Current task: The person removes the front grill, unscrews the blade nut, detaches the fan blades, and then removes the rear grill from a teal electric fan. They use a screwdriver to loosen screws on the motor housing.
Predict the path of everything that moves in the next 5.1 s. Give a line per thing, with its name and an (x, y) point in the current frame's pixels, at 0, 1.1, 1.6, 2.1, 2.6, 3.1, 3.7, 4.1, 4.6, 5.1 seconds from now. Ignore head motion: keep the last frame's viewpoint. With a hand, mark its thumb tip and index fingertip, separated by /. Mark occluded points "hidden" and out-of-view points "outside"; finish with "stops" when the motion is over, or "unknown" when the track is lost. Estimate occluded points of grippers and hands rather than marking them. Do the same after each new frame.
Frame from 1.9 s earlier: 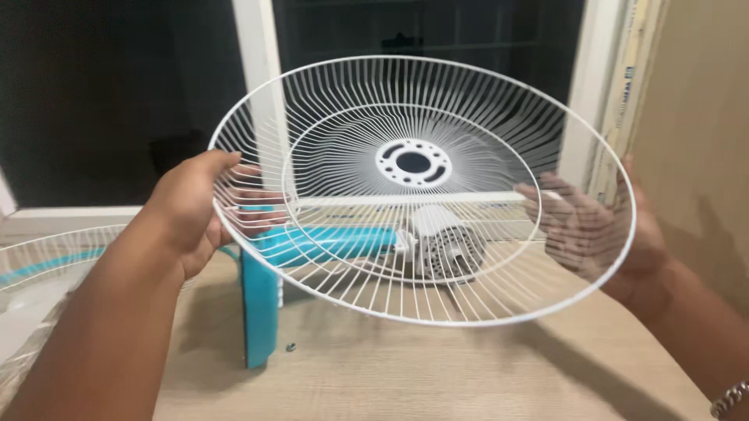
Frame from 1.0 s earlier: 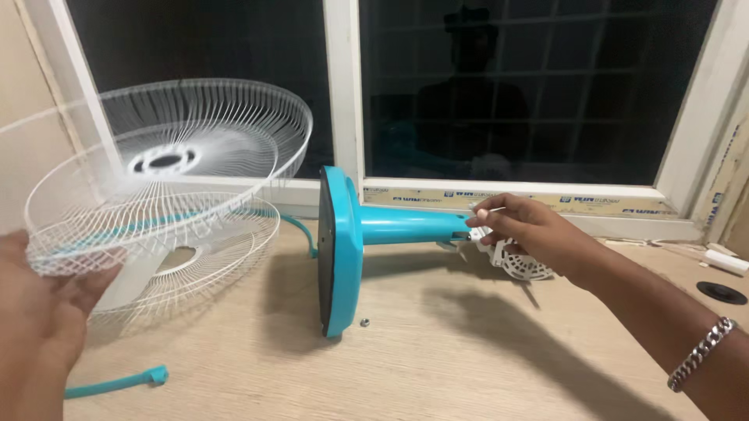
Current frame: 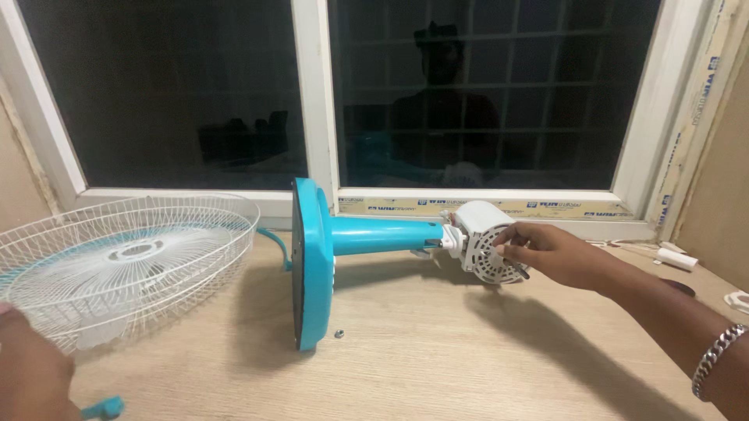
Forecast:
white wire rear fan grill: (126, 260) (229, 245) stops
teal fan body with white motor: (380, 236) (380, 236) (380, 236) (380, 236) (380, 236) (380, 236) (385, 229) (381, 228) (382, 231) (396, 235)
small metal nut: (339, 333) hidden hidden hidden (563, 289) (571, 304) hidden hidden hidden hidden
dark metal bolt: hidden hidden hidden hidden hidden hidden hidden (577, 313) (601, 315) hidden
left hand: (10, 301)/(25, 307) (332, 335)/(331, 316) (344, 323)/(353, 305) (419, 314)/(416, 291) (561, 295)/(552, 276) (567, 308)/(549, 283) (523, 288)/(508, 260) (500, 274)/(508, 262) (505, 295)/(521, 273) (520, 307)/(537, 292)
right hand: (498, 249)/(496, 249) (554, 277)/(556, 277) (583, 284)/(585, 286) (617, 301)/(615, 299) (616, 288)/(613, 291) (580, 321)/(564, 292) (569, 319)/(565, 309) (569, 322)/(551, 302) (573, 310)/(562, 306) (682, 289)/(686, 300)

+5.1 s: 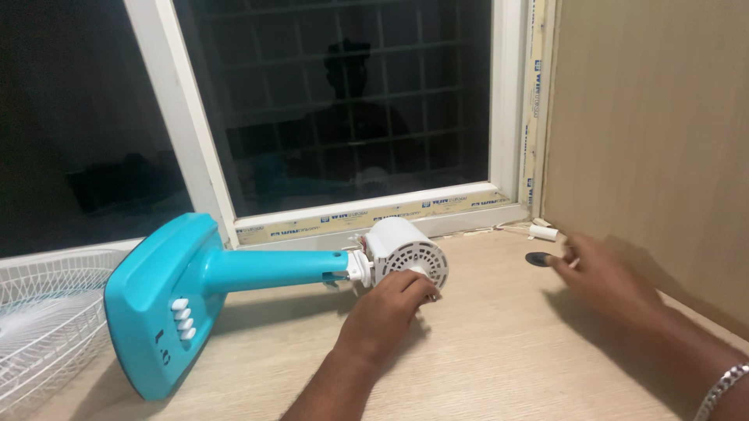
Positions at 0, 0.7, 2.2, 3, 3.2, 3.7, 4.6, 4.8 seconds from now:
teal fan body with white motor: (272, 269) (271, 270) (273, 271) (271, 270) (269, 271) (255, 277) (266, 280) (266, 280)
green screwdriver: (595, 302) (595, 302) (595, 302) (564, 289) (558, 289) (505, 270) (454, 271) (456, 266)
dark metal bolt: hidden hidden (591, 280) hidden hidden hidden (574, 282) (574, 282)
left hand: (421, 310)/(432, 293) (432, 307)/(433, 294) (393, 313)/(385, 255) (388, 299)/(392, 246) (394, 309)/(392, 249) (395, 302)/(378, 228) (425, 321)/(403, 242) (427, 316)/(401, 241)
right hand: (552, 264)/(559, 272) (567, 286)/(578, 282) (615, 284)/(603, 281) (567, 286)/(576, 276) (572, 283)/(578, 278) (514, 240)/(508, 235) (451, 244)/(447, 251) (456, 249)/(452, 248)

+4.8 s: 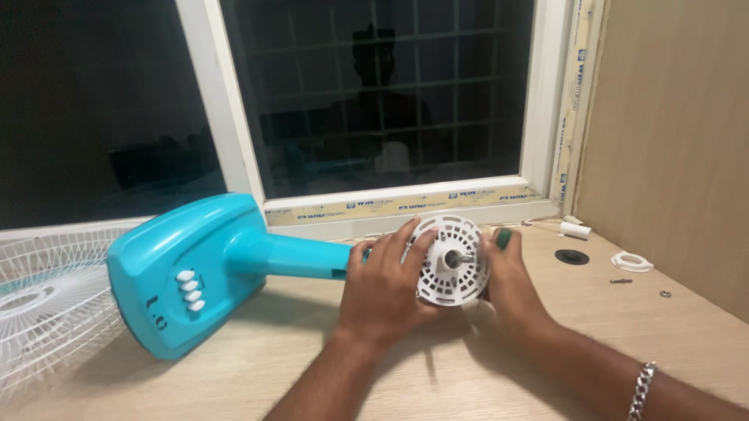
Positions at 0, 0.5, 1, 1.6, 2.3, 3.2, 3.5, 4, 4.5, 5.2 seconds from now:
green screwdriver: (501, 243) (539, 182) (481, 201) (482, 198) (485, 195) (467, 200) (453, 206) (448, 214) (443, 218) (454, 211)
left hand: (453, 308)/(431, 228) (461, 304)/(413, 225) (466, 300)/(409, 227) (463, 302)/(404, 232) (463, 305)/(410, 239) (464, 301)/(407, 239) (458, 301)/(404, 241) (450, 298)/(401, 239) (448, 293)/(400, 236) (449, 301)/(402, 238)
right hand: (488, 241)/(483, 240) (538, 163)/(532, 134) (476, 193)/(475, 196) (474, 187)/(482, 185) (475, 183)/(486, 180) (445, 204)/(460, 158) (450, 205)/(435, 168) (433, 226)/(430, 196) (436, 228)/(421, 191) (452, 212)/(447, 183)

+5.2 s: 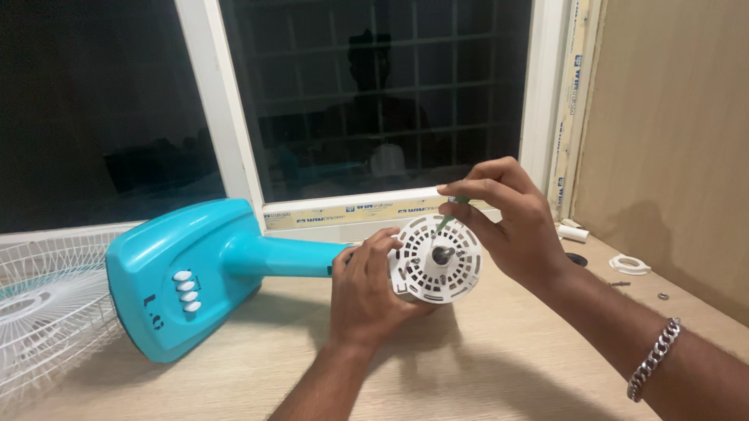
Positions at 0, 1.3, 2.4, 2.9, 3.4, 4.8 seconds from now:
right hand: (448, 214)/(444, 186) (444, 218)/(432, 186) (445, 209)/(447, 187) (447, 208)/(446, 181) (456, 215)/(451, 195) (431, 240)/(440, 239)

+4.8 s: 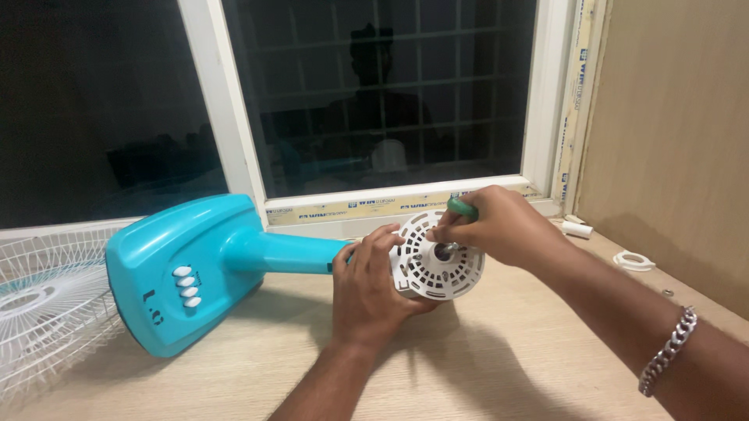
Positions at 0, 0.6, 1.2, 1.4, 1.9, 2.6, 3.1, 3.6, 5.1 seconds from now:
green screwdriver: (461, 210) (445, 211) (449, 210) (449, 213) (444, 212) (551, 219) (553, 277) (561, 248) (484, 209)
left hand: (446, 303)/(400, 239) (446, 306)/(401, 240) (447, 305)/(400, 240) (446, 305)/(400, 241) (446, 307)/(401, 239) (438, 310)/(401, 228) (437, 310)/(428, 192) (439, 300)/(435, 214) (454, 295)/(431, 217)
right hand: (433, 238)/(442, 236) (439, 244)/(442, 227) (438, 243)/(443, 230) (428, 249)/(449, 240) (436, 245)/(444, 233) (526, 242)/(534, 241) (534, 296)/(537, 291) (542, 256)/(535, 249) (466, 221)/(484, 164)

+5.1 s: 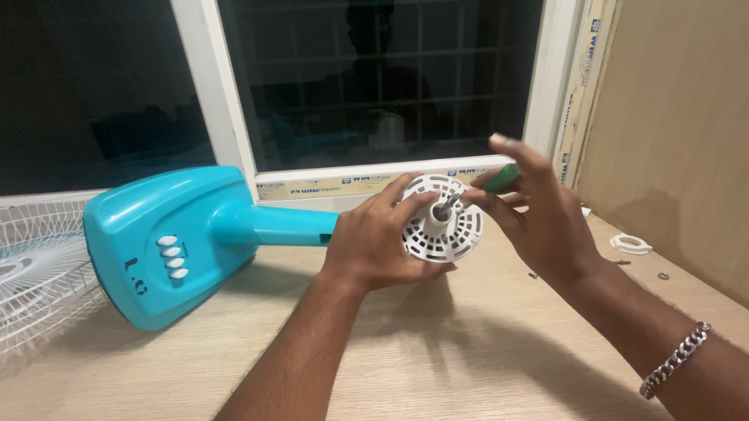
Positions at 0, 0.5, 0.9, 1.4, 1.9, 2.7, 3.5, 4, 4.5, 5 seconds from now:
right hand: (470, 199)/(493, 139) (473, 193)/(469, 143) (484, 188)/(482, 165) (472, 194)/(478, 164) (480, 187)/(479, 166) (481, 186)/(477, 161) (475, 189)/(476, 152) (481, 192)/(485, 157) (495, 188)/(490, 166) (474, 202)/(481, 175)

